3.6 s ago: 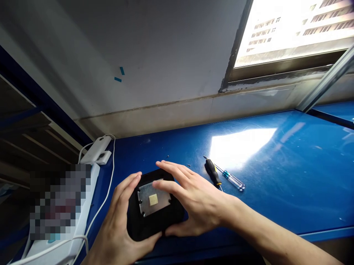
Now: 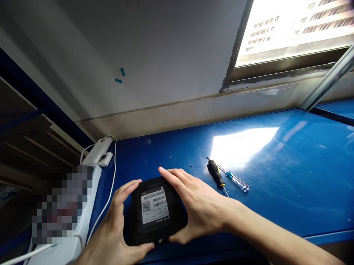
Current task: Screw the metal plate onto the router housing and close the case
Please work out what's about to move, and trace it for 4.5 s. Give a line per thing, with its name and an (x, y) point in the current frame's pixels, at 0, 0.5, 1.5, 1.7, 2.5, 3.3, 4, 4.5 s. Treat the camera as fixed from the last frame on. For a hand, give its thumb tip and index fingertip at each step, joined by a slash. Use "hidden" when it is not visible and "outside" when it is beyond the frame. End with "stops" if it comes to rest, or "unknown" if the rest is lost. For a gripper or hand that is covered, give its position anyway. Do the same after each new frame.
black router cover with label: (154, 210) (157, 212) (160, 212) (160, 212) (160, 214) stops
left hand: (141, 231)/(135, 185) (143, 236)/(143, 186) (151, 247)/(148, 187) (152, 248)/(148, 185) (144, 246)/(148, 186) (148, 249)/(145, 187) (156, 241)/(151, 186) (160, 239)/(153, 187)
right hand: (175, 244)/(157, 167) (174, 246)/(158, 167) (171, 256)/(155, 173) (172, 264)/(155, 174) outside/(153, 178) (170, 263)/(154, 178) (167, 259)/(155, 181) (165, 259)/(157, 182)

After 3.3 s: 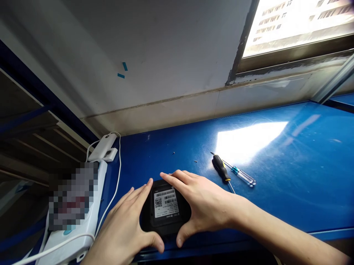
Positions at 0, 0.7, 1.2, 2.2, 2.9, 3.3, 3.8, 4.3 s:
black and yellow screwdriver: (223, 172) (223, 172) (223, 172) (221, 171) (210, 161) (212, 149) (208, 148) (198, 161)
small screw: (196, 161) (196, 161) (196, 161) (196, 161) (196, 161) (196, 161) (196, 163) (185, 188)
left hand: (155, 239)/(150, 181) (162, 232)/(156, 180) (166, 230)/(158, 181) (174, 227)/(163, 194) (168, 219)/(156, 185) (168, 220)/(156, 186) (168, 220)/(160, 189) (170, 226)/(166, 193)
right hand: (176, 252)/(159, 172) (174, 249)/(161, 175) (172, 248)/(162, 176) (206, 160)/(213, 155) (204, 150)/(205, 139) (217, 145)/(224, 129) (211, 146)/(220, 132) (210, 148)/(217, 138)

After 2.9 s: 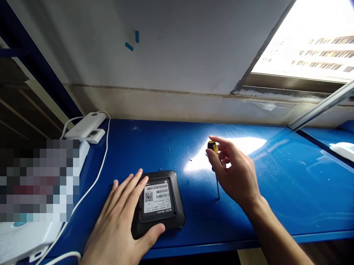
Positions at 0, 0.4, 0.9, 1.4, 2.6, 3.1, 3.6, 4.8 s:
black and yellow screwdriver: (215, 162) (225, 149) (218, 148) (208, 159) (203, 163) (206, 160) (188, 152) (196, 173)
small screw: (190, 160) (190, 160) (191, 161) (176, 185) (173, 182) hidden hidden hidden
small screw: (169, 149) (169, 149) (169, 149) (169, 149) (169, 149) (169, 149) (168, 148) (178, 219)
left hand: (155, 215)/(148, 178) (154, 216)/(148, 179) (156, 216)/(153, 182) (156, 223)/(157, 188) (157, 223)/(158, 189) (158, 223)/(157, 188) (157, 223)/(158, 188) (157, 223)/(151, 187)
right hand: (205, 150)/(207, 139) (224, 147)/(238, 132) (217, 147)/(229, 135) (220, 148)/(225, 140) (213, 159)/(221, 147) (210, 165)/(229, 154) (193, 157)/(199, 152) (204, 155)/(200, 139)

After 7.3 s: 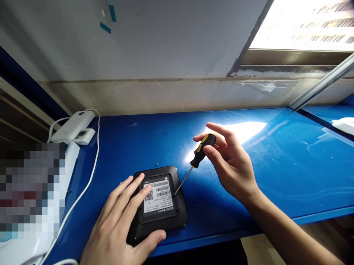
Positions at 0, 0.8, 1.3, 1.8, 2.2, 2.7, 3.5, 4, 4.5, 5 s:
black and yellow screwdriver: (197, 158) (189, 150) (190, 149) (190, 151) (176, 169) (174, 171) (187, 158) (201, 152) (206, 152) (204, 150)
small screw: (157, 164) (157, 164) (157, 165) (153, 171) (142, 208) (141, 209) hidden hidden hidden hidden
left hand: (157, 221)/(150, 187) (157, 224)/(150, 187) (157, 223)/(147, 186) (156, 221)/(145, 186) (149, 220)/(138, 195) (145, 218)/(133, 219) (149, 212)/(142, 214) (153, 214)/(141, 204) (152, 211)/(144, 186) (147, 220)/(139, 177)
right hand: (204, 145)/(207, 127) (195, 148)/(205, 140) (195, 147)/(205, 140) (198, 145)/(206, 137) (188, 156)/(192, 147) (184, 160)/(189, 152) (193, 149)/(198, 140) (208, 146)/(219, 129) (211, 147)/(224, 128) (221, 150)/(224, 120)

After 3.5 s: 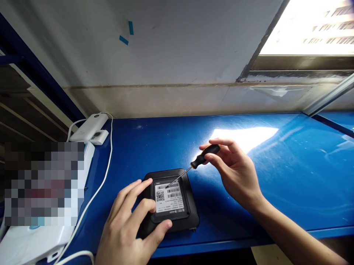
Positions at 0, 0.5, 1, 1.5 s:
black and yellow screwdriver: (198, 161) (213, 156) (218, 156) (217, 154)
left hand: (160, 212)/(153, 214) (164, 215)/(153, 205) (163, 212)/(155, 187) (157, 221)/(150, 178)
right hand: (204, 153)/(209, 144) (220, 150)/(231, 134) (223, 151)/(237, 133) (234, 155)/(237, 126)

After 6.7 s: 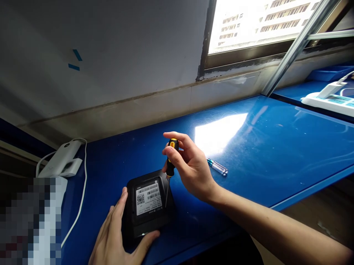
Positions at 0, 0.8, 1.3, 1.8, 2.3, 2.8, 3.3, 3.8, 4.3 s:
black and yellow screwdriver: (170, 168) (172, 171) (172, 170) (172, 170) (172, 170) (172, 170) (170, 166) (153, 176) (149, 178)
right hand: (164, 147)/(164, 137) (173, 144)/(165, 143) (175, 143)/(163, 140) (166, 149)/(163, 143) (164, 149)/(162, 141) (168, 147)/(163, 141) (165, 147)/(166, 137) (152, 164)/(156, 148) (162, 159)/(150, 146)

